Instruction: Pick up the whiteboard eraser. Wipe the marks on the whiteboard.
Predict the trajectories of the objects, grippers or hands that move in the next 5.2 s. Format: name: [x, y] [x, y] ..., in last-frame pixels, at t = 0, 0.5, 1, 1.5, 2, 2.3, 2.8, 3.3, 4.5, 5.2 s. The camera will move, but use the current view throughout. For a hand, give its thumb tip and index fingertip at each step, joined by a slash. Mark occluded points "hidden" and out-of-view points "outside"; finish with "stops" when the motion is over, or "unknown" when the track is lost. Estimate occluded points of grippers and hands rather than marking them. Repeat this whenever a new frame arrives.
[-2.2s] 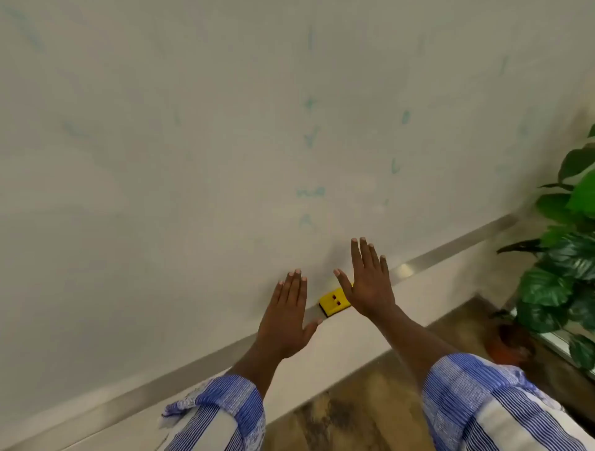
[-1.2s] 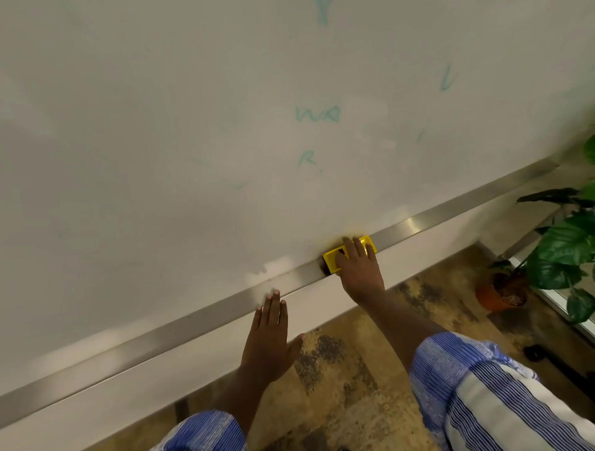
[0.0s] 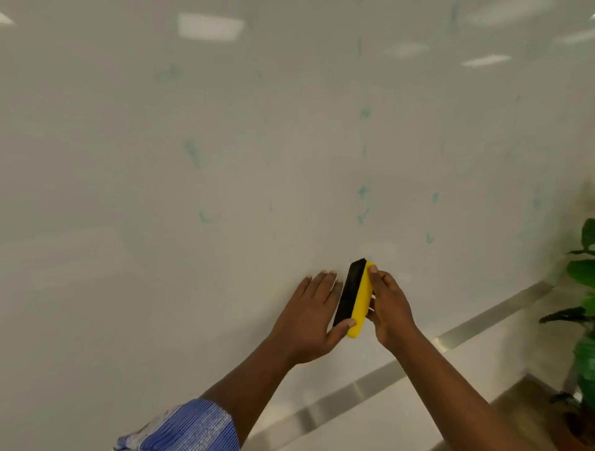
yellow whiteboard eraser: [355, 298] [363, 188] [355, 51] outside outside outside outside outside [104, 124] [150, 194]
left hand: [351, 318]/[337, 281] [361, 203]/[350, 167] [263, 50]/[240, 11] outside outside outside outside outside outside [118, 67]/[116, 24]
right hand: [373, 267]/[363, 273] [384, 150]/[366, 166] outside/[362, 2] outside outside outside outside outside [109, 146]/[108, 112] [162, 212]/[157, 181]

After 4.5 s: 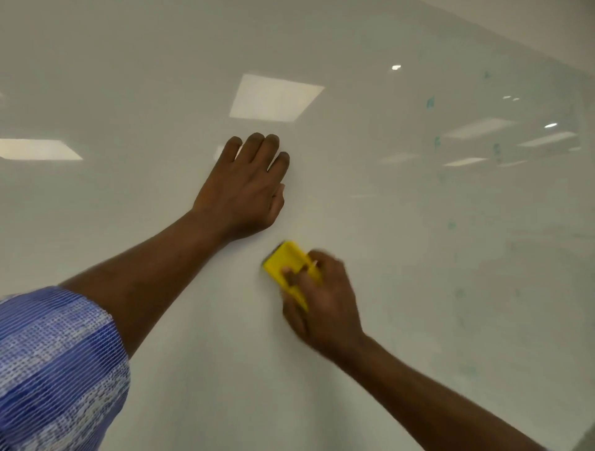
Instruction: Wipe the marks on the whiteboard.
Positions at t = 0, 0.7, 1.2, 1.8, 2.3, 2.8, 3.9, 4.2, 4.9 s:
yellow whiteboard eraser: [296, 273] [317, 332] [342, 354] [354, 387] [342, 428] outside outside [367, 443] [396, 393]
left hand: [274, 184]/[270, 154] [299, 227]/[297, 199] [308, 264]/[310, 236] [332, 307]/[334, 286] [342, 343]/[343, 320] [350, 383]/[351, 356] [353, 385]/[353, 361] [347, 384]/[350, 362] [386, 356]/[380, 338]
right hand: [286, 289]/[291, 261] [312, 347]/[311, 316] [323, 373]/[337, 334] [336, 398]/[356, 358] [323, 435]/[351, 396] outside/[391, 440] outside outside/[385, 420] [384, 394]/[400, 368]

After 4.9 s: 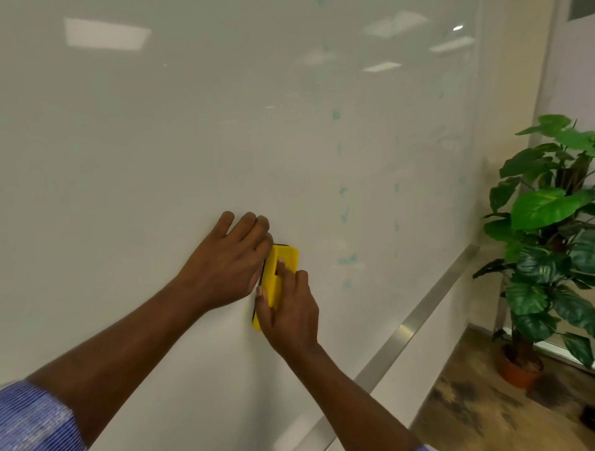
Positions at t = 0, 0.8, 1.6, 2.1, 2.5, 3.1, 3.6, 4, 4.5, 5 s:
yellow whiteboard eraser: [274, 284] [346, 270] [371, 190] [378, 123] [317, 95] [306, 33] outside outside outside outside
left hand: [258, 252]/[256, 235] [291, 233]/[292, 215] [287, 192]/[291, 171] [259, 110]/[259, 87] [254, 91]/[258, 68] outside outside outside outside outside
right hand: [261, 286]/[280, 261] [342, 270]/[354, 256] [372, 179]/[380, 182] [372, 112]/[381, 110] [313, 110]/[314, 84] [308, 48]/[304, 19] outside outside outside outside

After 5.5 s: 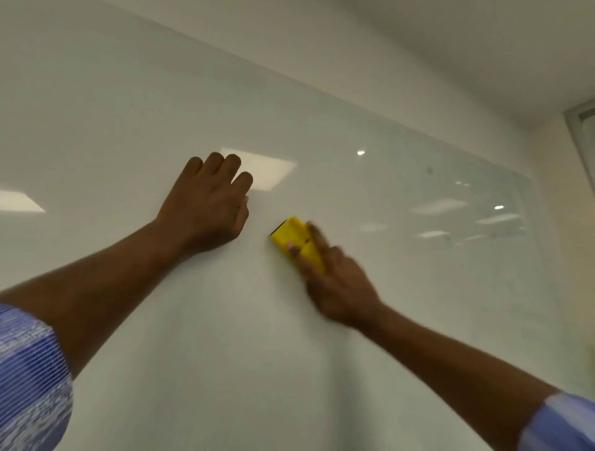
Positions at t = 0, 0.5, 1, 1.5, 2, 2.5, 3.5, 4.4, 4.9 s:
yellow whiteboard eraser: [299, 245] [300, 337] [345, 372] [450, 309] [448, 255] [383, 295] [466, 215] [462, 191] [472, 292]
left hand: [237, 198]/[226, 189] [262, 268]/[254, 260] [300, 290]/[292, 283] [338, 278]/[333, 268] [369, 233]/[365, 225] [383, 204]/[373, 201] [407, 215]/[404, 212] [410, 225]/[405, 219] [424, 265]/[416, 252]
right hand: [309, 278]/[295, 235] [302, 371]/[293, 327] [327, 404]/[346, 352] [439, 315]/[463, 293] [443, 273]/[450, 240] [395, 321]/[377, 299] [458, 221]/[472, 201] [458, 201]/[465, 178] [475, 308]/[472, 284]

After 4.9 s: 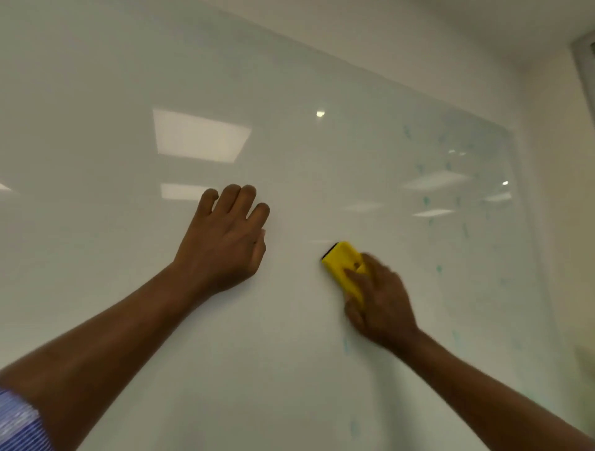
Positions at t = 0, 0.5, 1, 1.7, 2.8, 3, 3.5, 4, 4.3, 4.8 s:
yellow whiteboard eraser: [349, 272] [329, 371] [338, 421] outside outside outside outside outside outside outside
left hand: [252, 231]/[248, 212] [280, 288]/[276, 265] [285, 327]/[281, 300] [311, 415]/[307, 390] outside outside outside outside outside outside
right hand: [349, 294]/[350, 261] [320, 392]/[323, 361] [326, 447]/[336, 407] [396, 450]/[413, 433] outside outside outside outside outside outside

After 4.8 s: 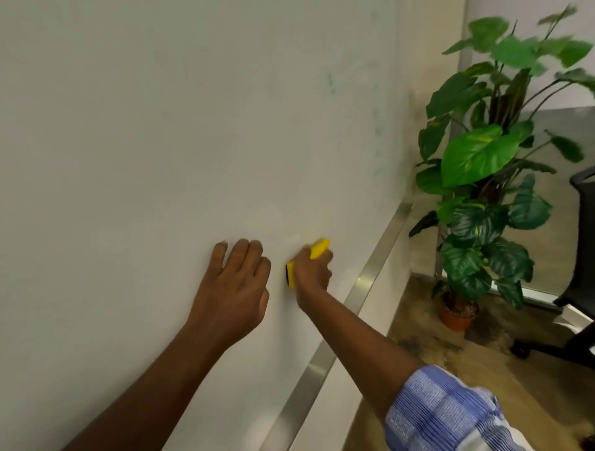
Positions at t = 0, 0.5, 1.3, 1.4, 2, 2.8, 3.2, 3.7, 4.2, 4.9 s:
yellow whiteboard eraser: [308, 261] [328, 275] [346, 278] [343, 275] [328, 309] [367, 145] [364, 201] [359, 118] [349, 144] [331, 69]
left hand: [251, 281]/[251, 269] [273, 220]/[266, 210] [314, 211]/[312, 195] [318, 216]/[316, 199] [326, 202]/[326, 204] [337, 182]/[335, 178] [337, 163]/[331, 160] [329, 135]/[322, 133] [327, 137]/[319, 135] [296, 75]/[288, 75]
right hand: [310, 246]/[325, 249] [329, 265]/[343, 265] [349, 269]/[356, 275] [347, 262]/[353, 270] [331, 299]/[339, 306] [363, 144]/[376, 137] [367, 190]/[376, 196] [352, 122]/[366, 106] [346, 138]/[362, 131] [334, 48]/[342, 52]

